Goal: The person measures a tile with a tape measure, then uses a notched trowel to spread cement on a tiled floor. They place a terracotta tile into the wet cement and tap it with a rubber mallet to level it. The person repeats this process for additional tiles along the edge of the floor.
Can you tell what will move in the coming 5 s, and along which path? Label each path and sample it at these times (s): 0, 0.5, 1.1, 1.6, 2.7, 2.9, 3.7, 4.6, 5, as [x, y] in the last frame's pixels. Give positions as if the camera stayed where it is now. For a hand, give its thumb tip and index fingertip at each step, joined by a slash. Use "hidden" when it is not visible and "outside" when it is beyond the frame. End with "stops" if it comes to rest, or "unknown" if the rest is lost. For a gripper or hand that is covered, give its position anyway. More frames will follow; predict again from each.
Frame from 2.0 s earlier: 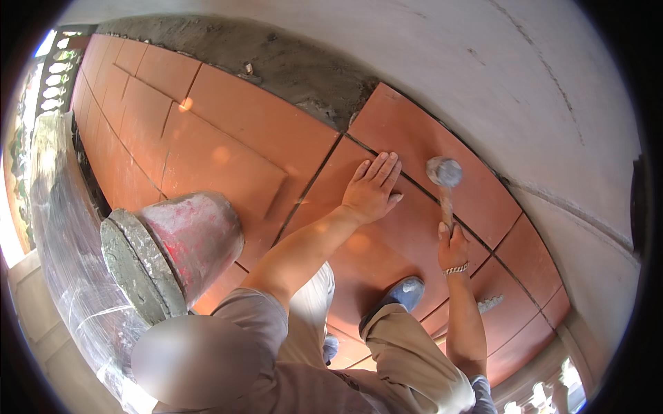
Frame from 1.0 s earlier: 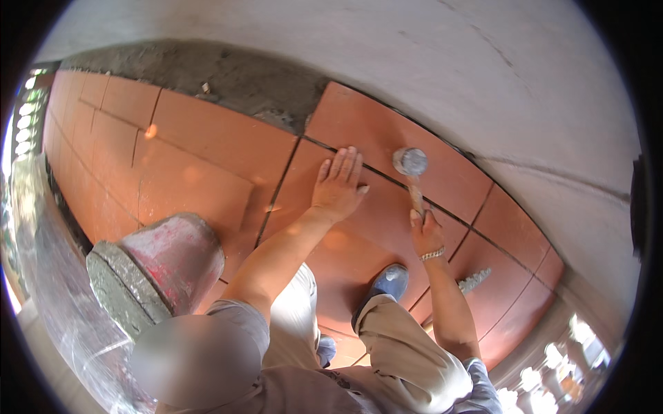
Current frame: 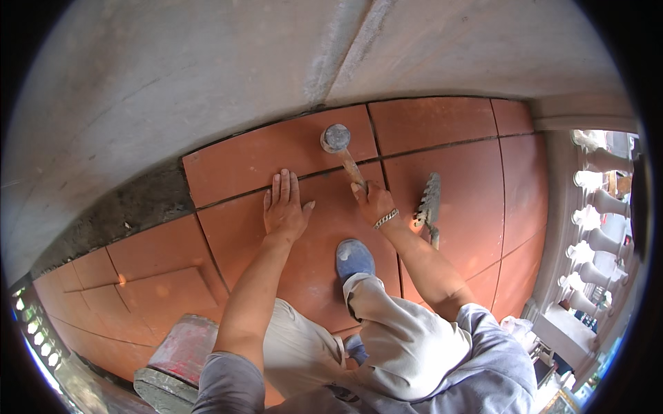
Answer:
rubber mallet with wooden handle: [343, 153] [341, 156] [367, 218] [365, 229] stops
notched trowel: [430, 204] [430, 204] [430, 204] [430, 204] [312, 194] [284, 215] [269, 219] [246, 244] [246, 244]
bucket of cement: [176, 364] [176, 364] [176, 364] [176, 364] [183, 381] [183, 381] [134, 390] [117, 373] [122, 376]
right hand: [353, 186]/[364, 190] [347, 190]/[359, 195] [374, 242]/[381, 234] [424, 215]/[433, 207] [371, 216]/[379, 197] [318, 226]/[322, 206] [302, 235]/[299, 219] [173, 215]/[177, 205] [149, 205]/[159, 197]

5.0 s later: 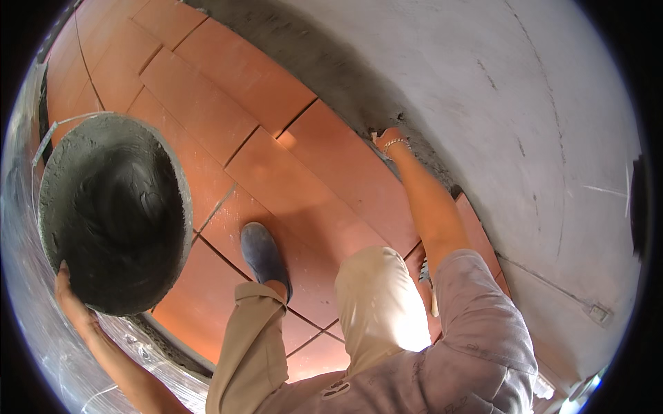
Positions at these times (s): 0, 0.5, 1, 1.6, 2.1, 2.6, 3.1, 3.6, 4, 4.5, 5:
notched trowel: [426, 273] [426, 273] [426, 273] [337, 140] [371, 105] [364, 103] [374, 128] [430, 195] [440, 211] [453, 203] [454, 190]
bucket of cement: [115, 214] [115, 208] [115, 202] [151, 213] [144, 221] [149, 219] stops
small pale debris chip: [374, 136] [278, 186] [176, 288] [176, 288] hidden hidden hidden hidden hidden hidden hidden
left hand: [61, 265]/[65, 255] [63, 265]/[68, 255] [57, 251]/[61, 239] [99, 256]/[84, 228] [83, 276]/[78, 252] [87, 273]/[80, 248] [89, 274]/[82, 250] [86, 271]/[81, 249] [89, 271]/[81, 248] [85, 270]/[81, 249] [92, 272]/[86, 251]
right hand: [373, 136]/[384, 145] [310, 189]/[301, 179] [428, 295]/[439, 287] [397, 210]/[390, 191] [407, 153]/[413, 139] [405, 119]/[407, 111] [424, 142]/[421, 135] [472, 205]/[469, 200] [480, 224]/[477, 218] [489, 220]/[491, 212] [445, 234]/[454, 233]

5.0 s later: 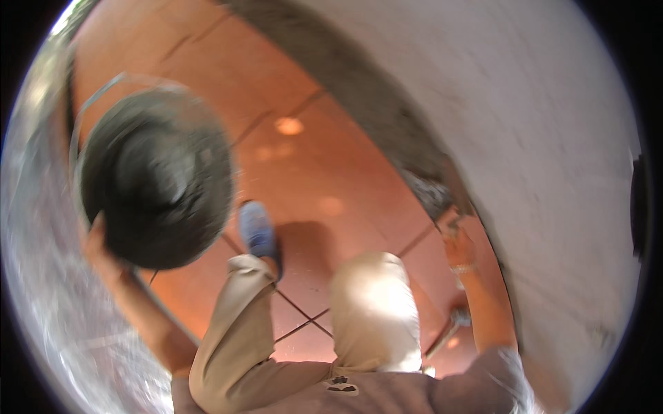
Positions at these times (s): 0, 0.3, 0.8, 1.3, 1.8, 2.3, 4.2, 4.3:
notched trowel: [455, 188] [287, 137] [237, 166] [242, 149] [199, 201] [172, 201] [442, 205] [444, 202]
bucket of cement: [156, 178] [161, 178] [150, 183] [141, 187] [135, 187] [143, 185] [156, 168] [156, 168]
left hand: [97, 216]/[96, 201] [113, 210]/[100, 188] [120, 215]/[101, 195] [121, 218]/[102, 195] [117, 221]/[99, 195] [113, 212]/[101, 189] [91, 197]/[91, 182] [91, 195]/[91, 181]
right hand: [444, 233]/[454, 233] [334, 183]/[331, 163] [198, 194]/[202, 190] [207, 179]/[208, 176] [204, 205]/[206, 196] [180, 209]/[187, 202] [422, 237]/[430, 236] [425, 235]/[434, 234]

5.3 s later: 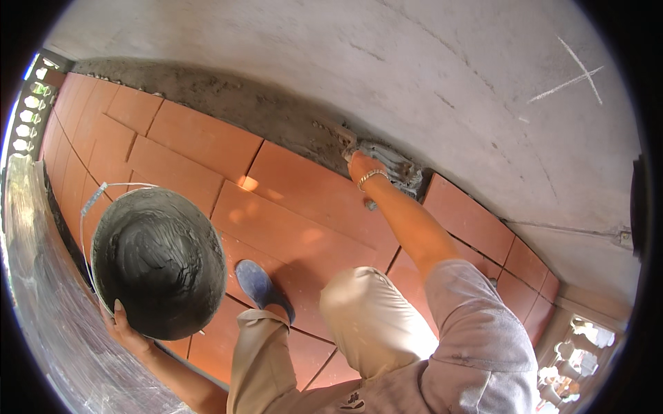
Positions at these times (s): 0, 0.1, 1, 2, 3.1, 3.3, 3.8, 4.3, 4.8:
notched trowel: [347, 143] [348, 145] [382, 228] [414, 196] [364, 170] [371, 164] [210, 217] [210, 219] [182, 278]
bucket of cement: [159, 263] [158, 264] [150, 265] [150, 263] [157, 265] [156, 265] [150, 268] [143, 277] [144, 275]
left hand: [116, 302]/[108, 285] [115, 303]/[108, 285] [109, 305]/[105, 293] [107, 302]/[106, 291] [113, 306]/[106, 288] [112, 305]/[105, 287] [125, 294]/[109, 279] [137, 295]/[116, 282] [128, 298]/[112, 285]
right hand: [352, 166]/[361, 162] [353, 167]/[361, 161] [414, 243]/[421, 237] [416, 225]/[423, 227] [370, 196]/[380, 197] [388, 200]/[396, 196] [270, 217]/[260, 204] [195, 249]/[196, 243] [200, 272]/[202, 263]

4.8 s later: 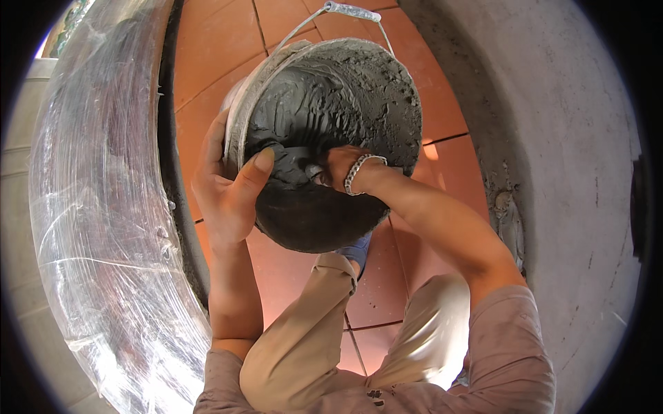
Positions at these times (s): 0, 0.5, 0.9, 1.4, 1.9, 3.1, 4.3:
notched trowel: [295, 166] [377, 144] [506, 155] [499, 163] [504, 216] [503, 288] [492, 164]
bucket of cement: [321, 144] [301, 124] [287, 124] [290, 122] [301, 122] [284, 118] [288, 122]
left hand: [272, 150]/[240, 108] [211, 121]/[215, 98] [193, 129]/[198, 108] [199, 125]/[203, 105] [212, 116]/[215, 96] [195, 114]/[198, 104] [197, 122]/[205, 102]
right hand: [324, 178]/[329, 170] [420, 205]/[417, 197] [500, 203]/[511, 196] [498, 187]/[503, 193] [505, 239]/[502, 250] [483, 310]/[488, 313] [491, 191]/[492, 188]

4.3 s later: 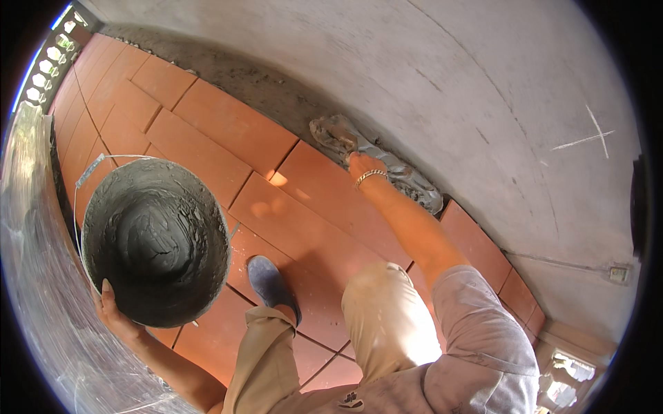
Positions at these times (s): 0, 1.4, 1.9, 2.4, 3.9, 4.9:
notched trowel: [343, 143] [367, 155] [461, 274] [458, 284] stops
bucket of cement: [155, 243] [127, 277] [127, 277] hidden hidden hidden
narrow terracotta tile: [306, 233] [306, 233] [304, 247] [302, 248] [382, 172] [387, 178]
left hand: [103, 282]/[101, 264] [232, 248]/[233, 244] [236, 206]/[229, 200] [237, 201]/[227, 198] [316, 116]/[306, 114] [398, 194]/[411, 172]
right hand: [357, 164]/[359, 160] [383, 176]/[387, 171] [445, 309]/[450, 305] [434, 313]/[443, 309] [430, 215]/[437, 220] [448, 239]/[451, 239]

